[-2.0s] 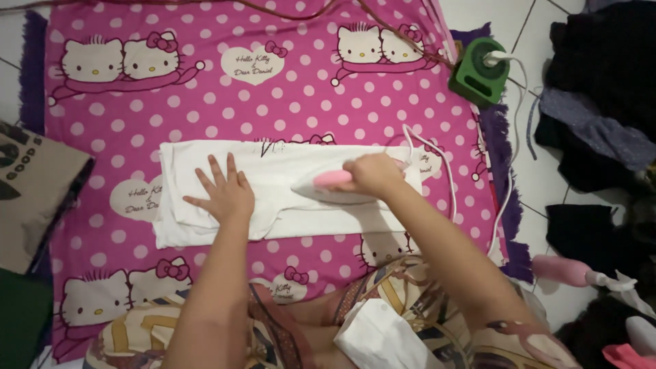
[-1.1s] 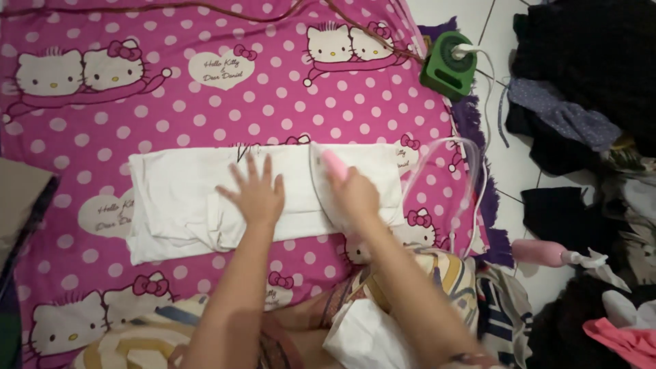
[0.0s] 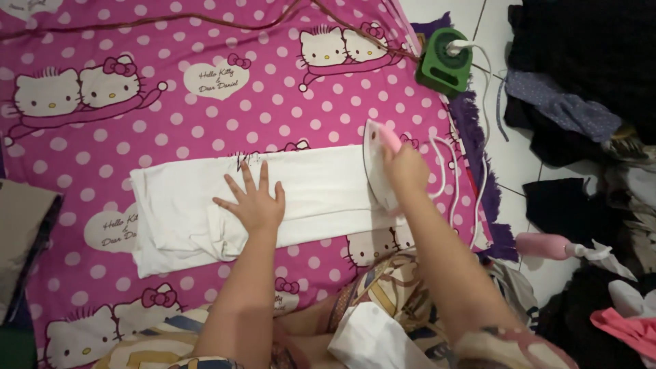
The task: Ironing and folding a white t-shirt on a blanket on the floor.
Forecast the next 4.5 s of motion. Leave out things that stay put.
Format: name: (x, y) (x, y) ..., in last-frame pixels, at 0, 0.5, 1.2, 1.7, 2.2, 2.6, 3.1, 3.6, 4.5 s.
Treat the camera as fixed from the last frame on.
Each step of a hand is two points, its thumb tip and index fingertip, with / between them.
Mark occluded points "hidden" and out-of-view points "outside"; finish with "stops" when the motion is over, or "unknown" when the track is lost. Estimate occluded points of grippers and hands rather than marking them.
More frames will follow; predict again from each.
pink and white electric iron: (384, 162) (365, 160) (149, 196) (261, 210) (385, 187) (374, 181) (450, 156) (448, 151) (448, 151)
left hand: (278, 184)/(262, 162) (187, 228)/(171, 207) (99, 214)/(76, 200) (193, 208)/(167, 187) (193, 209)/(167, 188) (202, 214)/(186, 189) (185, 248)/(176, 221) (204, 233)/(195, 220) (193, 216)/(158, 186)
right hand: (385, 148)/(400, 156) (368, 148)/(391, 146) (148, 192)/(180, 178) (272, 198)/(299, 198) (393, 169)/(414, 175) (374, 167)/(397, 172) (457, 163)/(470, 142) (327, 225)/(332, 205) (221, 199)/(220, 179)

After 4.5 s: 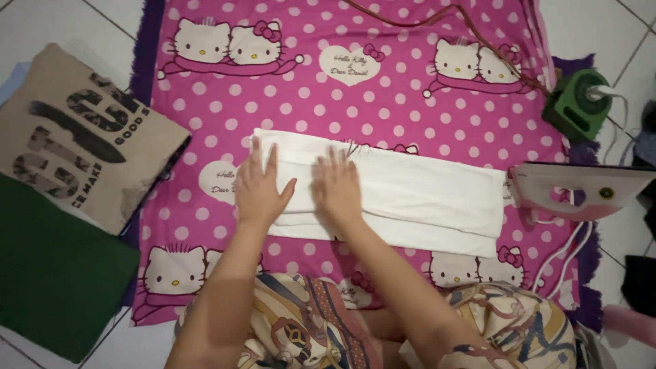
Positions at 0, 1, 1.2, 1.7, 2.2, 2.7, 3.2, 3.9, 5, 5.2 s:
white t-shirt with black star print: (371, 195) (330, 186) (320, 185) (311, 184) (314, 187) (363, 193) (392, 192) stops
pink and white electric iron: (574, 191) (574, 191) (574, 191) (574, 191) (574, 191) (574, 191) (574, 191) (433, 156) (383, 122) (406, 108)
left hand: (294, 184)/(271, 148) (360, 172)/(379, 178) (297, 175)/(299, 165) (273, 185)/(244, 147) (294, 182)/(287, 156) (303, 132)/(324, 129) (322, 169)/(318, 164) (410, 267)/(427, 243) stops
right hand: (323, 175)/(329, 156) (371, 203)/(378, 170) (312, 214)/(309, 177) (334, 175)/(340, 152) (357, 181)/(380, 161) (389, 240)/(363, 208) (462, 277)/(474, 244) (416, 175)/(431, 158) (349, 119)/(377, 108) (376, 97)/(403, 96)

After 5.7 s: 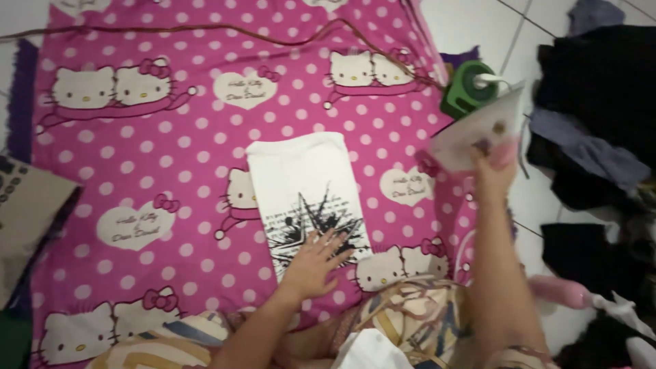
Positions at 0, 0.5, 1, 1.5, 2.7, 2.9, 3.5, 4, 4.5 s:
white t-shirt with black star print: (308, 205) (308, 205) (308, 205) (308, 205) (308, 205) (308, 205) (300, 224) outside outside
pink and white electric iron: (482, 135) (466, 160) (465, 158) (466, 155) (462, 153) (459, 161) (459, 161) hidden hidden
left hand: (338, 282)/(352, 251) (338, 285)/(353, 255) (338, 282)/(353, 252) (339, 281)/(354, 250) (338, 282)/(354, 250) (331, 264)/(334, 236) (260, 233)/(266, 218) outside outside
right hand: (473, 150)/(492, 139) (460, 168)/(474, 165) (460, 166)/(466, 165) (460, 161)/(479, 158) (460, 160)/(467, 159) (440, 183)/(475, 186) (335, 212)/(332, 211) outside (18, 288)/(6, 278)

